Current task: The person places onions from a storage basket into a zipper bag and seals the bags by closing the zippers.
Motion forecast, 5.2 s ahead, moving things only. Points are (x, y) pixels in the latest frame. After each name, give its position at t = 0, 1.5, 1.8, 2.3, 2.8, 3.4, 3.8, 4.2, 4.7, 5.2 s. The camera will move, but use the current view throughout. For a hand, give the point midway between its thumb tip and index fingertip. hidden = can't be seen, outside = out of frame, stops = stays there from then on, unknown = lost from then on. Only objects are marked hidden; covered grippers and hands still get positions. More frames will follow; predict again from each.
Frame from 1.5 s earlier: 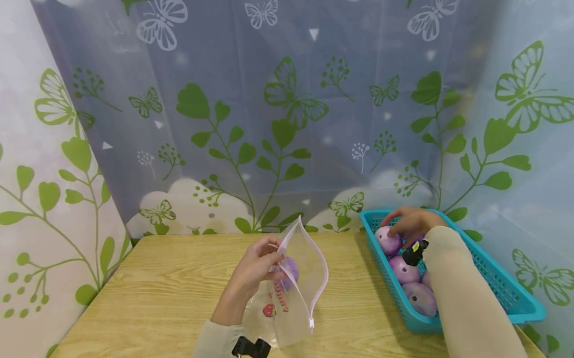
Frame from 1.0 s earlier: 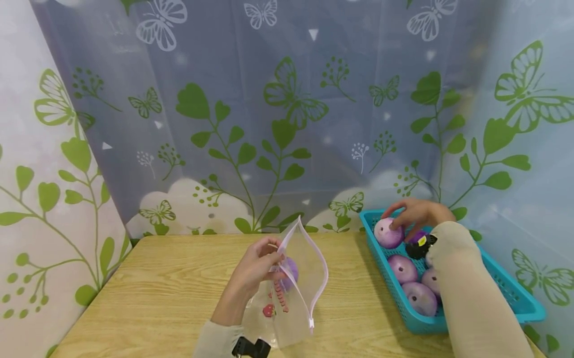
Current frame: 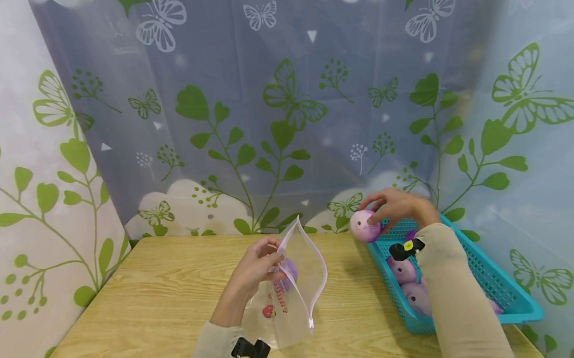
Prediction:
clear zipper bag with pink trim: (287, 290) (286, 291) (286, 291) (286, 292) (285, 291) (285, 290) (284, 288) (284, 287) (283, 286) (279, 279)
purple and white onion: (366, 226) (334, 238) (325, 249) (314, 259) (311, 261) (307, 270) (296, 271) (296, 271) (296, 271) (288, 271)
left hand: (283, 248) (284, 247) (284, 247) (283, 247) (283, 246) (282, 244) (280, 243) (279, 243) (277, 241) (270, 237)
right hand: (359, 215) (331, 229) (323, 238) (311, 248) (307, 250) (306, 252) (307, 249) (312, 246) (320, 237) (337, 227)

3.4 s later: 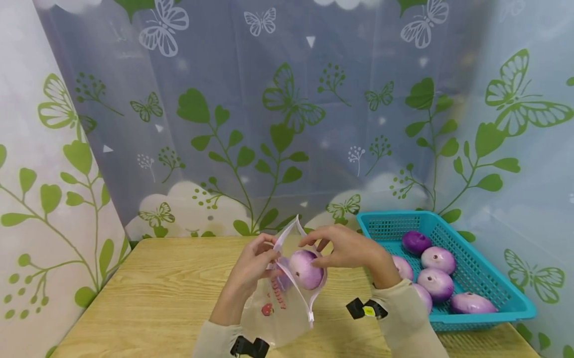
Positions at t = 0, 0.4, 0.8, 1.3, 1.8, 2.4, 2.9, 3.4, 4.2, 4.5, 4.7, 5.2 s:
clear zipper bag with pink trim: (284, 289) (283, 288) (283, 287) (282, 285) (278, 278) (278, 277) (280, 279) (288, 282) (287, 286) stops
purple and white onion: (306, 270) (295, 270) (295, 270) (295, 270) (287, 270) (283, 274) (283, 281) (287, 286) (283, 292) stops
left hand: (281, 244) (279, 243) (278, 243) (277, 241) (269, 237) (267, 235) (272, 237) (281, 243) (285, 245) stops
right hand: (305, 251) (306, 249) (311, 246) (319, 237) (335, 227) (368, 229) (386, 248) (390, 255) (387, 258) stops

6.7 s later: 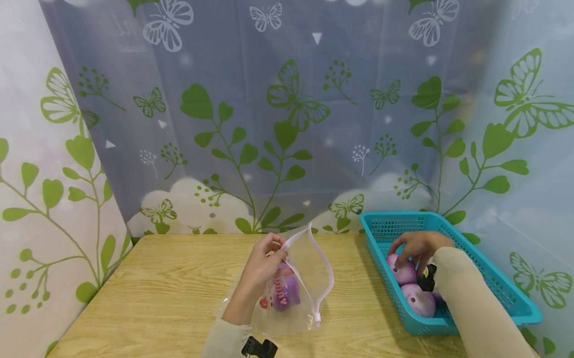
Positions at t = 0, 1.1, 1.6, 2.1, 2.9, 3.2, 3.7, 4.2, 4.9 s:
purple and white onion: (402, 268) (392, 234) (367, 239) (350, 242) (326, 251) (322, 252) (317, 253) (310, 253) (310, 262)
right hand: (388, 258) (380, 225) (357, 229) (342, 232) (321, 240) (317, 242) (312, 242) (306, 245) (307, 251)

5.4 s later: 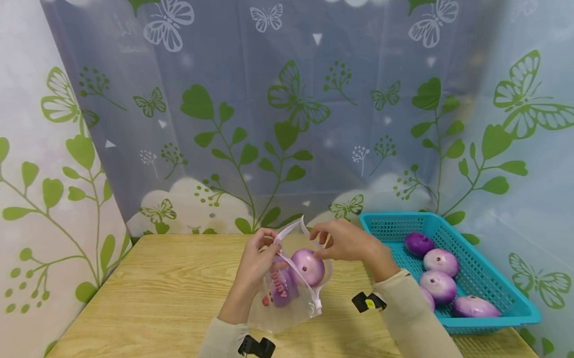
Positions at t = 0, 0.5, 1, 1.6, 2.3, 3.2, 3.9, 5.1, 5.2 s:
purple and white onion: (425, 300) (425, 300) (425, 300) (425, 300) (425, 300) (425, 300) (420, 300) (418, 292) (417, 289)
right hand: (312, 246) (324, 243) (345, 236) (369, 242) (389, 261) (395, 282) (396, 285) (399, 278) (398, 274)

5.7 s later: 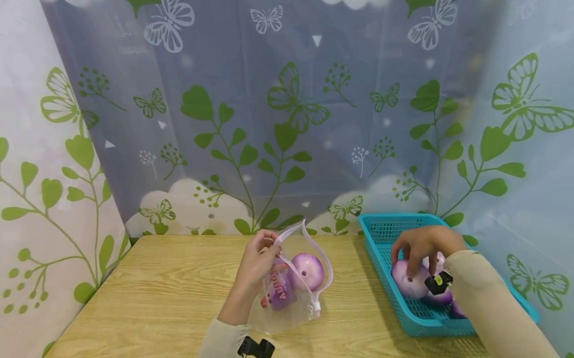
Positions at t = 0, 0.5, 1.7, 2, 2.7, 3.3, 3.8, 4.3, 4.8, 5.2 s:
purple and white onion: (282, 292) (282, 292) (282, 292) (282, 292) (282, 292) (282, 292) (268, 297) (264, 299) (256, 303) (256, 303)
purple and white onion: (306, 272) (306, 272) (306, 272) (306, 272) (306, 272) (306, 272) (293, 277) (289, 278) (281, 285) (281, 285)
purple and white onion: (412, 278) (408, 266) (372, 254) (362, 249) (344, 245) (324, 250) (312, 254) (305, 259) (297, 259) (292, 262)
right hand: (397, 265) (394, 256) (360, 244) (352, 240) (338, 235) (318, 240) (309, 245) (305, 247) (299, 248) (298, 252)

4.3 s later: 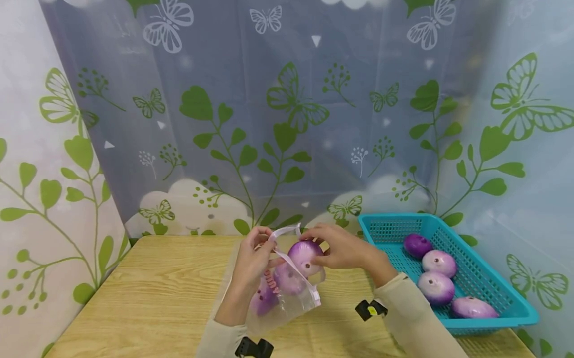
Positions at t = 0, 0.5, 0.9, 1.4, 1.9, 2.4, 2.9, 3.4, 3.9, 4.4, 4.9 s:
purple and white onion: (305, 259) (297, 259) (291, 262) (280, 268) stops
right hand: (305, 247) (298, 248) (298, 252) (298, 261) (314, 248) (341, 235) (355, 232) (373, 230) (389, 234) (395, 234) (403, 233)

